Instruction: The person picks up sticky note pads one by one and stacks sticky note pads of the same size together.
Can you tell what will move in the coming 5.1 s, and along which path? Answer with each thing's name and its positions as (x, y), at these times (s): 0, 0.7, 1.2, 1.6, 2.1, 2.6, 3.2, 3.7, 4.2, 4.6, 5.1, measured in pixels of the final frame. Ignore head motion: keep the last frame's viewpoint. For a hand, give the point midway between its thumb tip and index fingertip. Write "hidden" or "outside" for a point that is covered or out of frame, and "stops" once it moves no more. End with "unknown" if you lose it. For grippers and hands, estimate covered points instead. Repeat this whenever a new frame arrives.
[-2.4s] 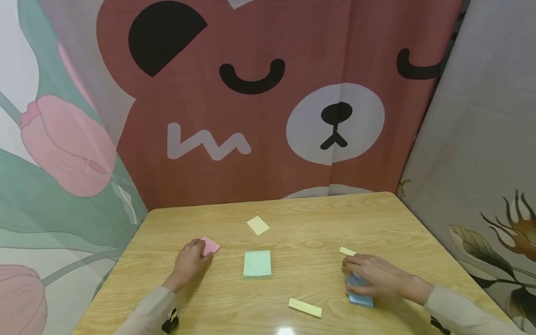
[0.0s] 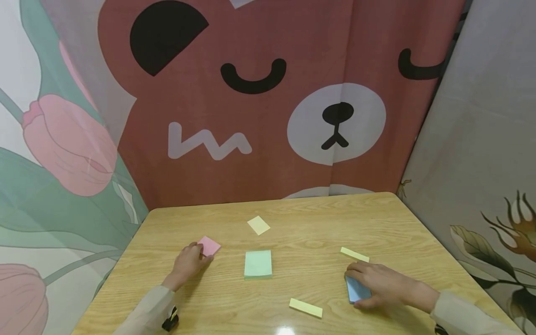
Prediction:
blue sticky note pad: (358, 289) (352, 285) (345, 281) (340, 278) (332, 275) (323, 272) (313, 271) (308, 268) (303, 266) (300, 266) (295, 263)
right hand: (350, 290) (344, 284) (338, 280) (333, 277) (325, 275) (316, 273) (307, 272) (302, 269) (297, 268) (294, 267) (290, 266)

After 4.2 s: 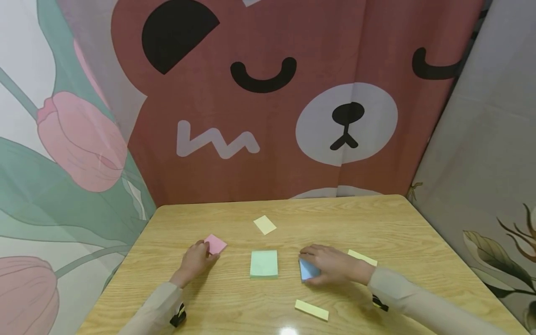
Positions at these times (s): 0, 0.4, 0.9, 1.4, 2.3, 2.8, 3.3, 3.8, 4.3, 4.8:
blue sticky note pad: (310, 268) (306, 267) (301, 265) (298, 264) stops
left hand: (215, 258) (215, 257) (215, 257) (215, 257) (216, 257) (215, 257) (216, 257) (214, 255) (215, 250) (217, 245)
right hand: (303, 269) (300, 268) (296, 267) (293, 267) (289, 268) (294, 266) (301, 264) stops

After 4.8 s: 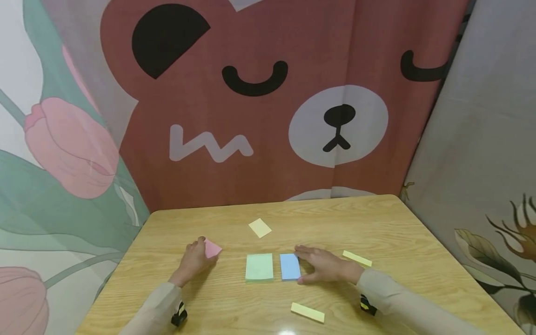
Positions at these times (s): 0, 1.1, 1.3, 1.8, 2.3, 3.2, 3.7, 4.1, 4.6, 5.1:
pink sticky note pad: (211, 248) (215, 247) (217, 246) (222, 245) (228, 243) (252, 242) (266, 243) (275, 248) (285, 256) (290, 262)
left hand: (211, 250) (218, 252) (220, 250) (226, 249) (231, 247) (253, 247) (268, 245) (278, 250) (287, 258) (293, 265)

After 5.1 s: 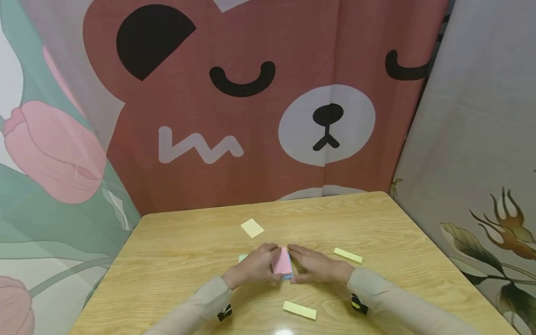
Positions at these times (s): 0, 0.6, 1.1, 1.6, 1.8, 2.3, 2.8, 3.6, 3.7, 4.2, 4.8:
left hand: (285, 264) (286, 265) (286, 266) (288, 265) (285, 257) (277, 246) (266, 236) (254, 230) stops

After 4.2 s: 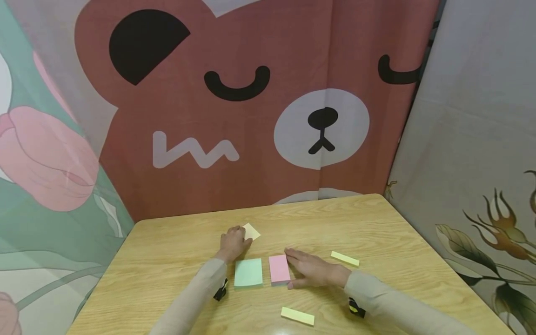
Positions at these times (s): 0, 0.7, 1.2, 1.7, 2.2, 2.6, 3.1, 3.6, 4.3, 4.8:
left hand: (250, 242) (251, 238) (251, 235) (251, 233) (249, 237) (248, 241) (245, 235) (242, 229) (245, 223) (250, 223)

